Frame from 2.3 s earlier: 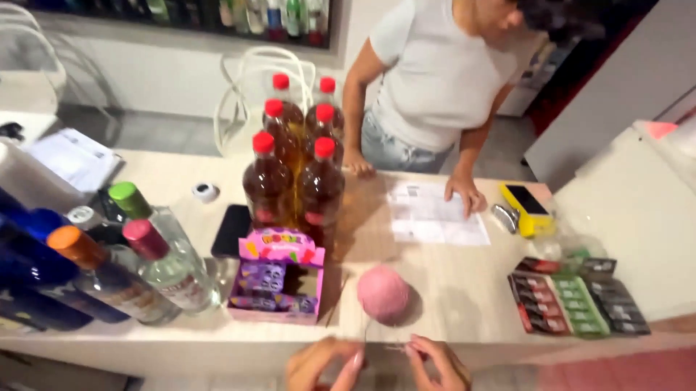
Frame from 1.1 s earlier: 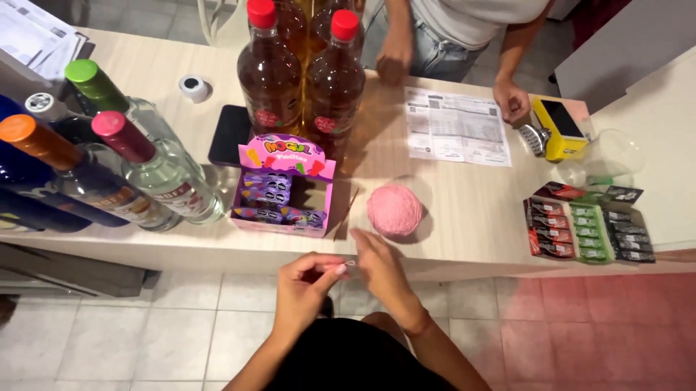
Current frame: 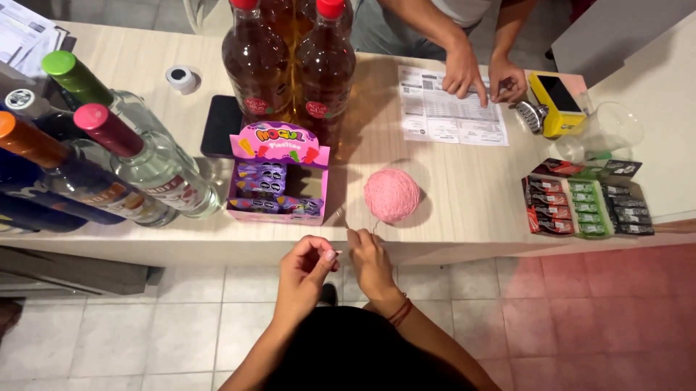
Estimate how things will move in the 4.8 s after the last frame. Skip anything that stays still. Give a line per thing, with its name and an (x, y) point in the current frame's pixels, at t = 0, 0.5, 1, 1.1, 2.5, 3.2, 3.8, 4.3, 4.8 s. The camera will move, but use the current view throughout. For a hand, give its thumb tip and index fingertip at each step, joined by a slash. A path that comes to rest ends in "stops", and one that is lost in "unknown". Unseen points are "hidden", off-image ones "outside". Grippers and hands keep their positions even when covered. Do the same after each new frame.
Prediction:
thin metal crochet hook: (346, 223) (418, 254) (478, 269) (496, 267) (530, 240) (520, 235) (522, 237) (532, 236) (538, 256)
pink yarn strand: (337, 253) (371, 245) (408, 256) (409, 256) (424, 250) (419, 243) (416, 242) (405, 251) (397, 256)
left hand: (333, 250)/(332, 254) (364, 242)/(363, 244) (400, 251)/(399, 253) (403, 251)/(402, 252) (416, 250)/(415, 248) (407, 244)/(409, 235) (404, 241)/(408, 235) (375, 226)/(381, 220) (351, 211)/(360, 206)
right hand: (353, 248)/(349, 232) (412, 262)/(400, 237) (424, 270)/(415, 256) (428, 271)/(420, 257) (442, 259)/(431, 238) (430, 256)/(420, 249) (426, 250)/(416, 239) (446, 239)/(430, 241) (442, 247)/(429, 245)

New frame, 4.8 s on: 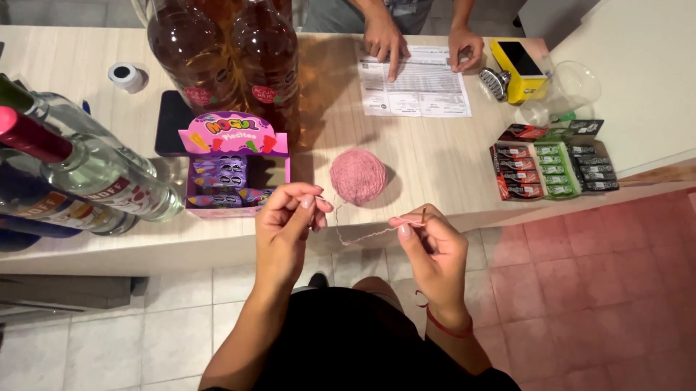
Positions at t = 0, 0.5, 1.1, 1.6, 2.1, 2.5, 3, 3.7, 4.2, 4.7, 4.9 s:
thin metal crochet hook: (423, 216) (401, 230) (413, 212) (402, 208) (389, 214) (385, 210) (382, 214) (377, 214) (376, 212) (374, 211) (369, 214)
pink yarn strand: (359, 238) (353, 234) (377, 226) (389, 217) (385, 213) (380, 210) (377, 212) (374, 211) (369, 205) stops
left hand: (309, 197)/(318, 191) (317, 176)/(320, 172) (365, 191)/(356, 177) (386, 228)/(378, 222) (379, 215)/(379, 207) (373, 211)/(377, 206) (374, 210)/(374, 207) (371, 210)/(369, 206) (367, 205)/(364, 201) stops
right hand: (402, 224)/(390, 223) (396, 227)/(380, 210) (403, 217)/(388, 211) (395, 210)/(383, 198) (388, 220)/(379, 222) (382, 218)/(377, 222) (379, 218)/(373, 224) (383, 220)/(375, 220) (383, 219)/(373, 206) (382, 224)/(375, 211) (379, 223)/(373, 220)

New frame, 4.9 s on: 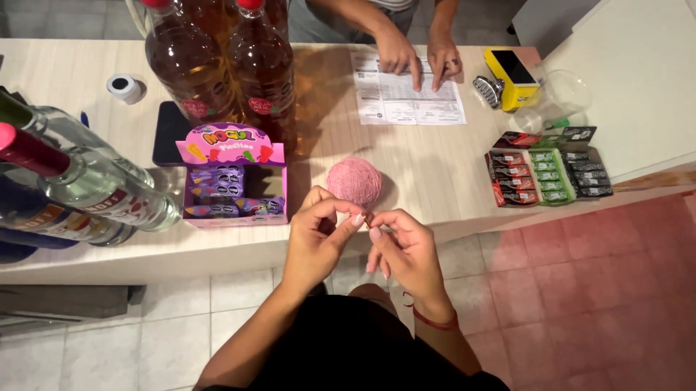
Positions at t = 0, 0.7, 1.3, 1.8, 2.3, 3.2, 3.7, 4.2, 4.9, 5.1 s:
pink yarn strand: (364, 215) (366, 216) (365, 217) (364, 221) (361, 222) (359, 225) (357, 223) (360, 226) (350, 223) (352, 226)
left hand: (363, 218)/(361, 213) (361, 216)/(363, 211) (359, 215)/(363, 209) (360, 220)/(362, 213) (358, 221)/(357, 214) (357, 223)/(355, 218) (353, 223)/(352, 218) (362, 236)/(357, 223) (350, 227)/(346, 220) (351, 229)/(347, 223)
right hand: (377, 232)/(371, 228) (369, 221)/(371, 218) (362, 221)/(361, 219) (363, 225)/(362, 232) (360, 227)/(359, 235) (356, 232)/(362, 244) (358, 231)/(362, 245) (355, 239)/(359, 248) (364, 234)/(353, 224) (365, 238)/(354, 224)

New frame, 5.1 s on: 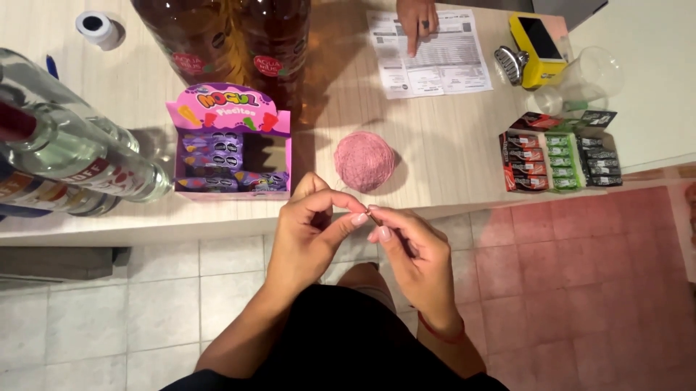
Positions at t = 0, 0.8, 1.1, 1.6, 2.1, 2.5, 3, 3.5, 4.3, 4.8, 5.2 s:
thin metal crochet hook: (372, 216) (374, 219) (375, 218) (374, 227) (382, 224) (382, 231) (388, 229) (393, 214) (386, 217) stops
pink yarn strand: (368, 212) (372, 217) (373, 220) (368, 224) (380, 220) (379, 228) (384, 227) (389, 214) (383, 216) (377, 214) (378, 217)
left hand: (366, 216)/(362, 209) (371, 222)/(367, 216) (371, 222)/(370, 218) (361, 213)/(358, 214) (374, 219)/(372, 220) (375, 210)/(369, 212) (389, 216)/(381, 217) (368, 215)/(386, 221) (391, 224)/(386, 216) (380, 216)/(375, 216) (377, 216)/(373, 217)
right hand: (382, 227)/(370, 209) (383, 229)/(377, 224) (383, 225)/(379, 221) (386, 234)/(382, 228) (391, 228)/(383, 208) (389, 237)/(381, 222) (394, 231)/(385, 225) (400, 221)/(390, 213) (393, 226)/(389, 222) (387, 219)/(388, 218) (394, 218)/(391, 216)

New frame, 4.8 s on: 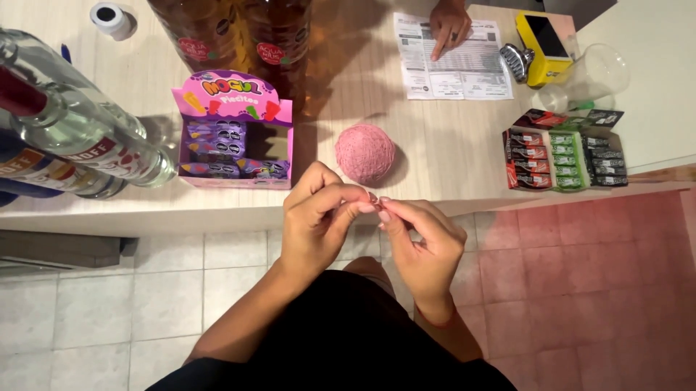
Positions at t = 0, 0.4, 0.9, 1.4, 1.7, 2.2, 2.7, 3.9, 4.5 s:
pink yarn strand: (373, 199) (373, 201) (371, 204) (371, 214) (375, 219) (377, 218) (376, 199) (372, 187) (377, 191)
left hand: (375, 200)/(371, 199) (372, 200)/(368, 201) (369, 199)/(366, 203) (369, 202)/(373, 211) (372, 207)/(376, 210) (373, 208)/(378, 212) (366, 204)/(376, 210) (362, 194)/(372, 192) (362, 193)/(377, 189)
right hand: (383, 204)/(383, 203) (389, 203)/(386, 200) (392, 204)/(387, 201) (402, 207)/(383, 206) (388, 213)/(382, 216) (387, 220)/(382, 222) (385, 214)/(384, 219) (389, 203)/(387, 209) (393, 202)/(392, 211)

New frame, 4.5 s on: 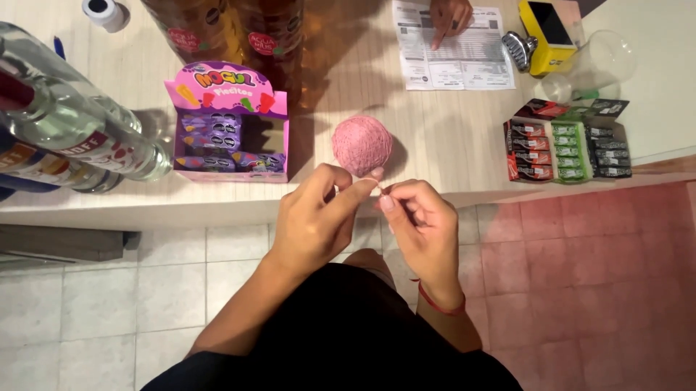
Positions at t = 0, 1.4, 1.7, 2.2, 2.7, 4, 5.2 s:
thin metal crochet hook: (382, 192) (374, 198) (367, 194) (361, 191) (355, 188) (355, 179) (358, 181)
pink yarn strand: (372, 185) (365, 186) (359, 186) (355, 188) (350, 187) (347, 178) (350, 178)
left hand: (356, 187)/(371, 183) (374, 200)/(369, 187) (362, 190)/(362, 188) (350, 187)/(354, 189) (346, 184)/(349, 189) (339, 177)/(348, 183) (344, 180)/(350, 185)
right hand: (388, 196)/(388, 205) (378, 199)/(375, 201) (373, 192)/(373, 194) (375, 189)/(370, 188) (378, 186)/(363, 184) (373, 182)/(362, 178) (379, 178)/(365, 178)

